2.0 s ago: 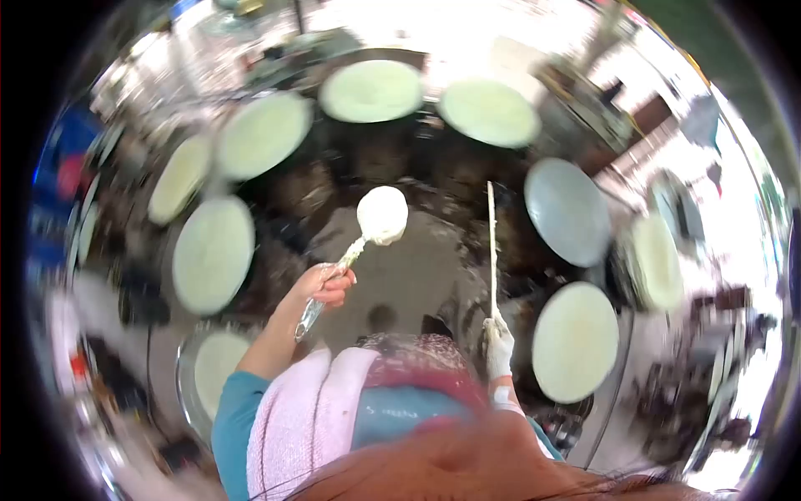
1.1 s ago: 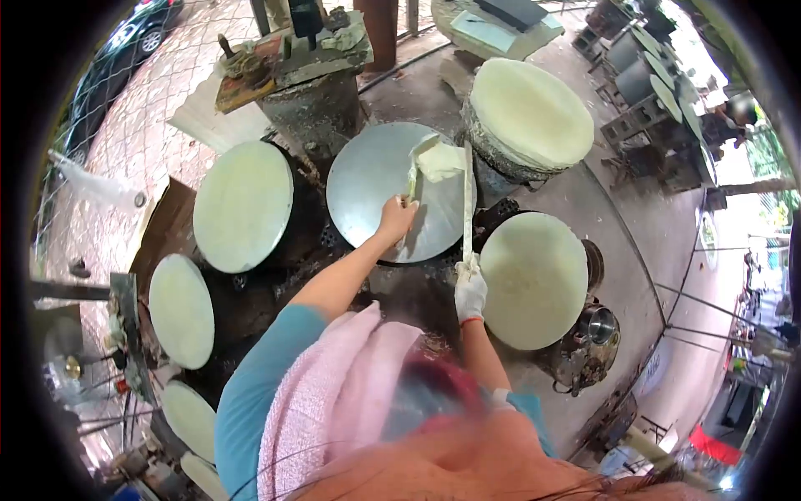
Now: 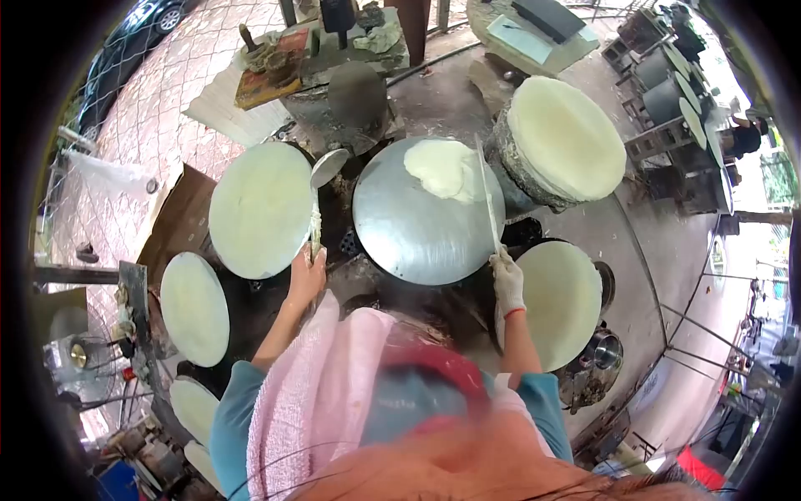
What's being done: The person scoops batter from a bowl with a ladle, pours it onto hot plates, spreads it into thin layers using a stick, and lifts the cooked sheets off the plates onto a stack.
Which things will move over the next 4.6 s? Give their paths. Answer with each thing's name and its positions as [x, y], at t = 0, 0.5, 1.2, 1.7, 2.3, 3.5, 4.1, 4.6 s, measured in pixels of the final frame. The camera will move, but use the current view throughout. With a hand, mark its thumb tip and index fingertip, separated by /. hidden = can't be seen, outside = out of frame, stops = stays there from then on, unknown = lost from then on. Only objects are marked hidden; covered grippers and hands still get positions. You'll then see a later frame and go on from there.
metal ladle: [315, 210] [332, 206] [317, 249] [319, 235] [358, 271] [294, 286] [338, 285] [341, 281]
long flat spreading stick: [488, 200] [440, 194] [445, 192] [434, 221] [436, 254] [453, 243] [440, 243] [450, 178]
left hand: [323, 250]/[321, 258] [343, 248]/[346, 252] [328, 282]/[326, 288] [329, 260]/[319, 265] [338, 308]/[335, 301] [303, 321]/[304, 325] [346, 327]/[345, 334] [348, 324]/[347, 330]
right hand: [489, 253]/[487, 245] [470, 246]/[466, 250] [493, 228]/[486, 224] [493, 247]/[487, 243] [496, 286]/[488, 278] [452, 284]/[454, 290] [471, 293]/[482, 280] [470, 245]/[485, 226]

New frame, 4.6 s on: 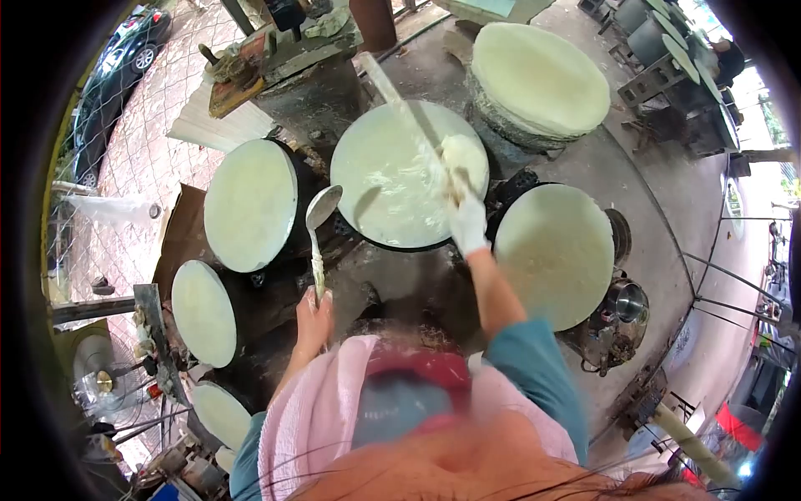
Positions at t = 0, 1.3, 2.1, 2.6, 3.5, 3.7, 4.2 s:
metal ladle: [315, 250] [377, 189] [450, 238] [494, 287] [416, 239] [396, 211] [362, 162]
long flat spreading stick: [413, 132] [393, 196] [586, 268] [578, 188] [587, 109] [660, 28] [495, 76]
thin round cooked sheet: [554, 257] [554, 257] [554, 257] [544, 254] [605, 227] [644, 125] [541, 66]
left hand: [328, 293]/[328, 300] [386, 194]/[387, 198] [414, 246]/[431, 264] [468, 323]/[486, 329] [398, 267]/[414, 278] [379, 239]/[395, 251] [352, 190]/[364, 202]
right hand: [448, 196]/[462, 174] [385, 260]/[379, 268] [565, 335]/[571, 327] [604, 217]/[604, 198] [673, 194]/[669, 178] [707, 95]/[701, 75] [539, 83]/[537, 74]

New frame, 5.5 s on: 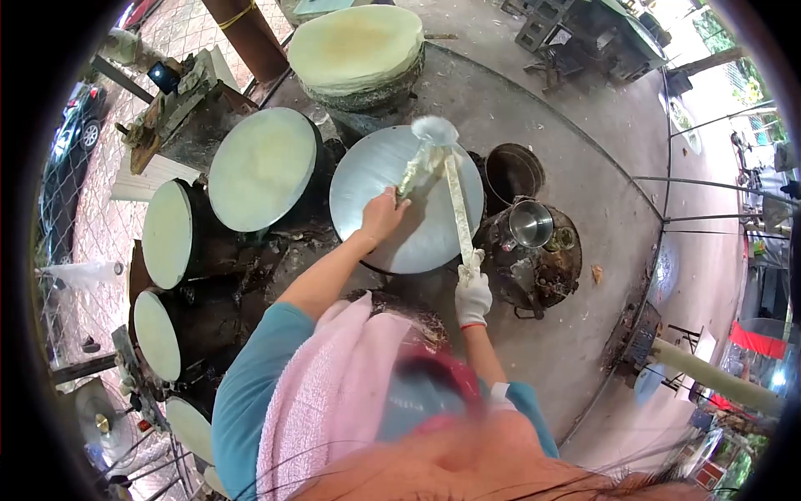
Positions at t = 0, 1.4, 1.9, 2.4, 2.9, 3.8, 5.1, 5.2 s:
metal ladle: [413, 169] [296, 238] [301, 253] [299, 259] [332, 244] [265, 317] [335, 339] [335, 342]
long flat spreading stick: [458, 210] [404, 187] [428, 185] [423, 176] [404, 204] [408, 249] [451, 160] [442, 147]
left hand: [408, 201]/[394, 191] [312, 272]/[313, 281] [323, 283]/[324, 294] [320, 284]/[318, 292] [333, 276]/[325, 278] [283, 349]/[283, 353] [362, 369]/[364, 375] [362, 371]/[363, 377]
right hand: [464, 273]/[478, 260] [445, 231]/[439, 227] [473, 206]/[467, 199] [463, 190]/[454, 186] [464, 213]/[458, 211] [403, 270]/[403, 277] [488, 203]/[492, 186] [484, 182]/[488, 167]

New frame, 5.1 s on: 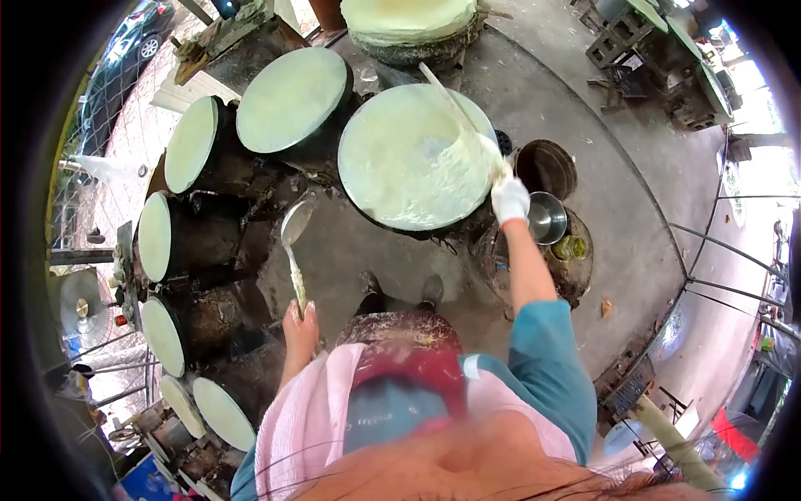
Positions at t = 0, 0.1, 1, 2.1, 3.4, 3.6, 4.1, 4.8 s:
metal ladle: [294, 266] [293, 269] [327, 212] [329, 218] [127, 263] [121, 255] [121, 242] [143, 211]
long flat spreading stick: [469, 125] [464, 110] [464, 194] [437, 182] [191, 114] [178, 104] [130, 87] outside
thin round cooked sheet: [192, 144] [192, 144] [192, 144] [192, 144] [192, 144] [189, 149] [156, 142] outside
left hand: [311, 305]/[311, 312] [310, 307]/[309, 314] [340, 245]/[338, 256] [326, 228]/[328, 235] [129, 277]/[131, 270] [124, 269]/[125, 261] [122, 254]/[125, 249] [142, 228]/[145, 221]
right hand: [498, 178]/[508, 163] [499, 155]/[509, 143] [486, 240]/[479, 237] [442, 242]/[436, 239] [204, 119]/[214, 110] [186, 119]/[193, 103] [144, 120]/[146, 111] outside

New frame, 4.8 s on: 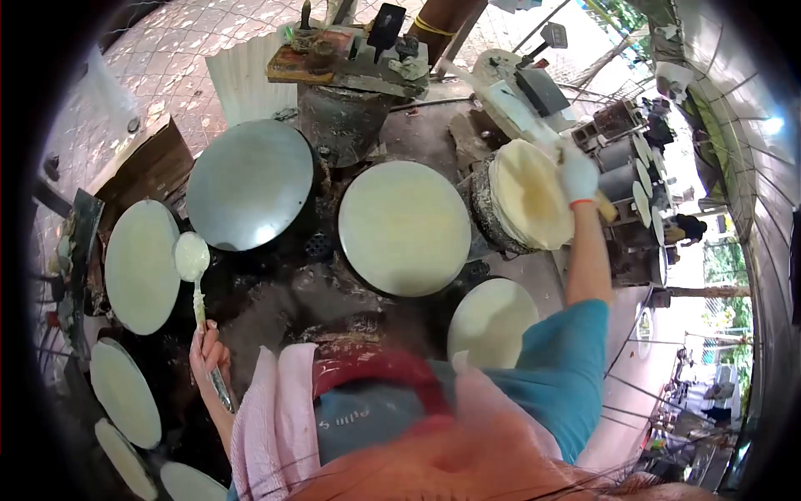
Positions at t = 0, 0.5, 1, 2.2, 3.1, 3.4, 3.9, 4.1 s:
metal ladle: [198, 298] [225, 399] outside outside outside [221, 332] [256, 162] [217, 163]
long flat spreading stick: [526, 123] [491, 187] [239, 441] outside [267, 373] [342, 252] [293, 167] [277, 168]
left hand: [194, 327]/[206, 322] [236, 429]/[246, 428] outside outside outside [221, 349]/[238, 357] [265, 171]/[268, 178] [222, 183]/[217, 182]
right hand: [563, 159]/[560, 146] [506, 213]/[513, 208] [306, 441]/[286, 431] outside [333, 407]/[324, 393] [369, 308]/[366, 293] [310, 216]/[320, 204] [283, 208]/[283, 211]

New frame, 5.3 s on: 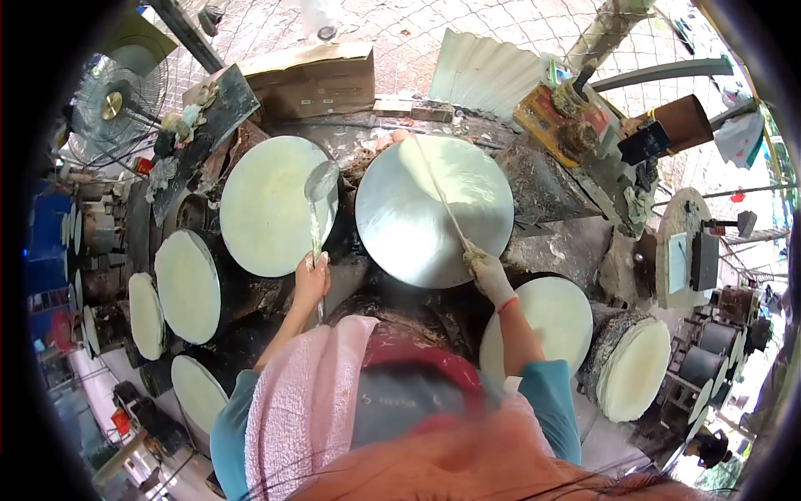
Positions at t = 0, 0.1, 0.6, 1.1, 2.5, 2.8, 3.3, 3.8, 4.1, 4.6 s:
metal ladle: [314, 225] [314, 230] [316, 228] [348, 212] [284, 259] [299, 276] [319, 279] [346, 273] [411, 221] [428, 224]
long flat spreading stick: [444, 200] [454, 200] [465, 189] [436, 205] [446, 247] [434, 250] [476, 222] [509, 245] [503, 254] [441, 269]
left hand: [324, 253]/[326, 262] [324, 257]/[325, 266] [324, 252]/[320, 259] [340, 235]/[330, 235] [289, 295]/[286, 303] [309, 312]/[306, 321] [325, 314]/[322, 323] [349, 311]/[346, 319] [408, 243]/[403, 254] [426, 236]/[422, 244]
right hand: [475, 255]/[469, 248] [488, 250]/[485, 242] [499, 233]/[495, 226] [488, 237]/[481, 233] [434, 293]/[436, 296] [447, 309]/[452, 310] [482, 280]/[505, 269] [474, 306]/[485, 294] [483, 310]/[479, 308] [427, 315]/[423, 310]

